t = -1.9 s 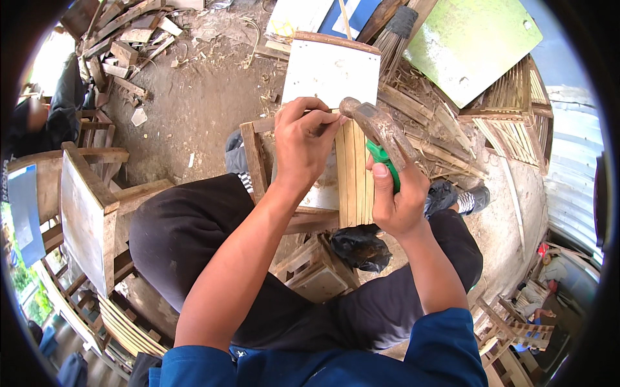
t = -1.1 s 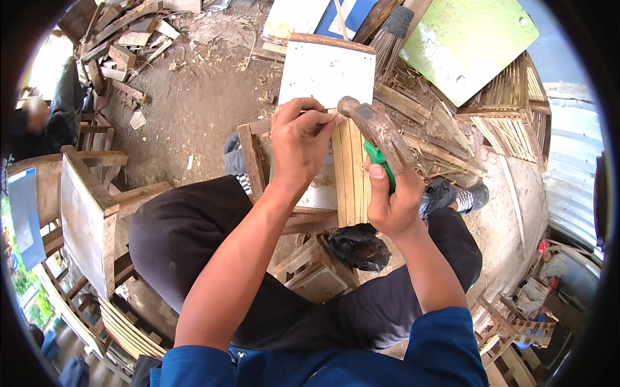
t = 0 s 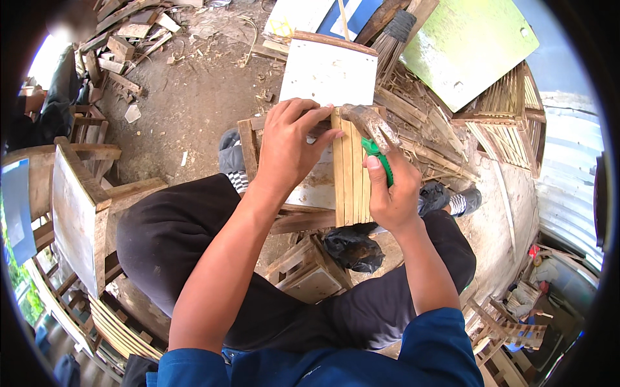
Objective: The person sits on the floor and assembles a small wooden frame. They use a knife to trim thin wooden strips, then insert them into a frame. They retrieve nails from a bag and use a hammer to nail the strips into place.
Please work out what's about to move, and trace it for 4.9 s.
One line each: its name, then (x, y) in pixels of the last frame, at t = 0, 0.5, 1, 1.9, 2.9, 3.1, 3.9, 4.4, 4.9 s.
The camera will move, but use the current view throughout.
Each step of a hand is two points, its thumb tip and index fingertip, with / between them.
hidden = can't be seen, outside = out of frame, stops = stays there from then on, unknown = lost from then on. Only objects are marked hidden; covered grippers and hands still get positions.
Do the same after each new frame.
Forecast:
claw hammer with green and yellow handle: (373, 143) (375, 153) (359, 145) (372, 147) (371, 143) (379, 143) (351, 146) (366, 136) (382, 135)
right hand: (374, 158)/(372, 139) (371, 163)/(372, 128) (361, 160)/(360, 124) (370, 164)/(371, 128) (373, 161)/(372, 128) (381, 159)/(381, 125) (363, 168)/(365, 132) (372, 157)/(369, 126) (376, 159)/(379, 126)

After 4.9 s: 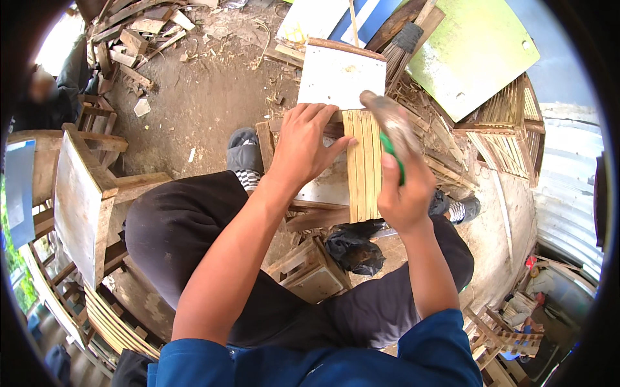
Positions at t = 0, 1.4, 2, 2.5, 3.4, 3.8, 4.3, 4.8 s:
claw hammer with green and yellow handle: (390, 137) (442, 143) (483, 204) (499, 227) (506, 256) (489, 264) (467, 246) (472, 249)
left hand: (349, 140)/(333, 107) (346, 156)/(334, 106) (338, 152)/(335, 100) (334, 149)/(333, 92) (343, 148)/(339, 86) (381, 246)/(389, 242) (327, 231)/(328, 228) (316, 233)/(322, 228)
right hand: (384, 160)/(387, 129) (426, 153)/(426, 125) (484, 210)/(492, 190) (501, 234)/(512, 214) (510, 262)/(517, 248) (491, 268)/(497, 256) (469, 248)/(474, 236) (475, 251)/(477, 240)

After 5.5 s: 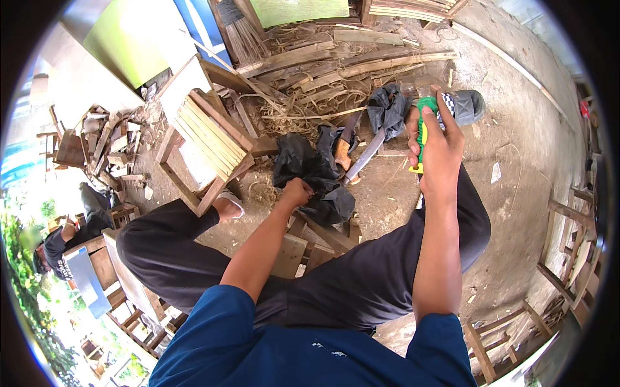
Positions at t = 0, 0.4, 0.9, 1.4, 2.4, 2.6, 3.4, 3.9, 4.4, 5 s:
claw hammer with green and yellow handle: (426, 109) (421, 111) (422, 111) (423, 110) (418, 121) stops
small metal nail: hidden hidden hidden hidden (285, 197) (246, 187) (225, 167) (234, 168) stops
left hand: (311, 192)/(310, 193) (315, 192)/(314, 196) (317, 190)/(316, 196) (319, 196)/(316, 195) (277, 200)/(280, 200) (241, 191)/(247, 188) (229, 170)/(222, 162) (233, 170)/(228, 164) stops
right hand: (423, 109)/(431, 90) (418, 111)/(427, 92) (419, 112)/(427, 91) (420, 112)/(429, 92) (417, 113)/(420, 99) (417, 112)/(419, 97) (414, 110)/(417, 94) (414, 110)/(415, 95) (416, 109)/(413, 97) (416, 110)/(418, 93)

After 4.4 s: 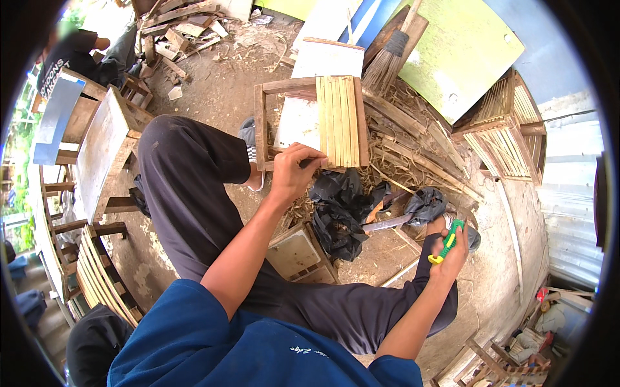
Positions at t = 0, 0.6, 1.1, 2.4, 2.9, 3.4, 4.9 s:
claw hammer with green and yellow handle: (453, 231) (454, 231) (454, 231) (447, 213) (449, 213) (361, 191) (371, 181)
right hand: (461, 227)/(461, 218) (461, 227)/(464, 217) (461, 227)/(465, 217) (451, 209)/(458, 201) (453, 210)/(460, 201) (359, 200)/(358, 194) (368, 188)/(366, 179)

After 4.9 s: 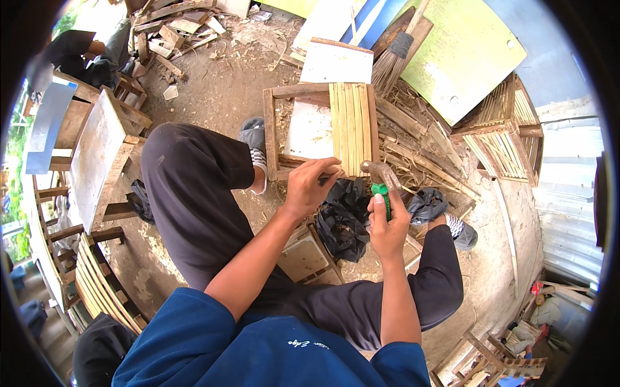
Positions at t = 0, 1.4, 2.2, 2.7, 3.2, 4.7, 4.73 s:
claw hammer with green and yellow handle: (381, 189) (450, 237) (448, 235) (449, 234) (450, 236) (354, 202) (354, 203)
small metal nail: (340, 166) (326, 161) (333, 166) (335, 170) (335, 171) stops
left hand: (337, 173)/(338, 162) (321, 163)/(320, 158) (329, 167)/(329, 161) (329, 171)/(334, 167) (327, 173)/(334, 171) (331, 176)/(333, 169) (331, 178)/(333, 171)
right hand: (378, 196)/(376, 186) (457, 231)/(454, 216) (456, 229)/(450, 216) (455, 229)/(449, 216) (457, 230)/(451, 217) (347, 202)/(353, 197) (348, 203)/(354, 196)

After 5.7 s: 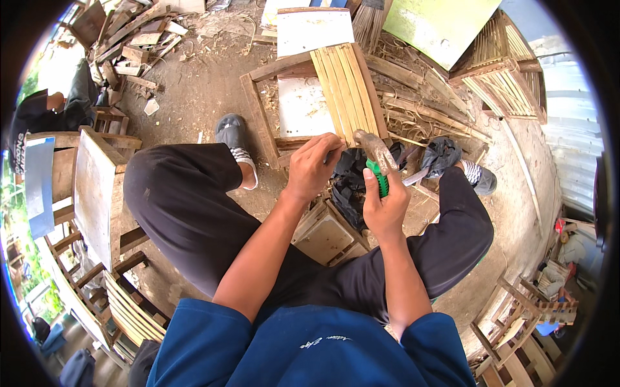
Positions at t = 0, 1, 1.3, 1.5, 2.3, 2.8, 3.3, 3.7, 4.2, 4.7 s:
claw hammer with green and yellow handle: (377, 166) (368, 170) (380, 166) (383, 163) (374, 170) (371, 167) (370, 170) (359, 172) (375, 159) (375, 156)
left hand: (340, 149)/(339, 140) (340, 149)/(337, 140) (338, 148)/(338, 138) (334, 137)/(332, 128) (345, 115)/(331, 122) (345, 116)/(330, 124) (343, 115)/(331, 122) (342, 116)/(330, 121) (325, 112)/(318, 105) (335, 151)/(336, 135)
right hand: (368, 170)/(374, 156) (360, 176)/(367, 156) (372, 169)/(379, 154) (375, 167)/(382, 156) (366, 176)/(373, 161) (367, 173)/(372, 157) (364, 179)/(373, 159) (354, 177)/(361, 159) (370, 160)/(371, 158) (369, 157)/(374, 151)

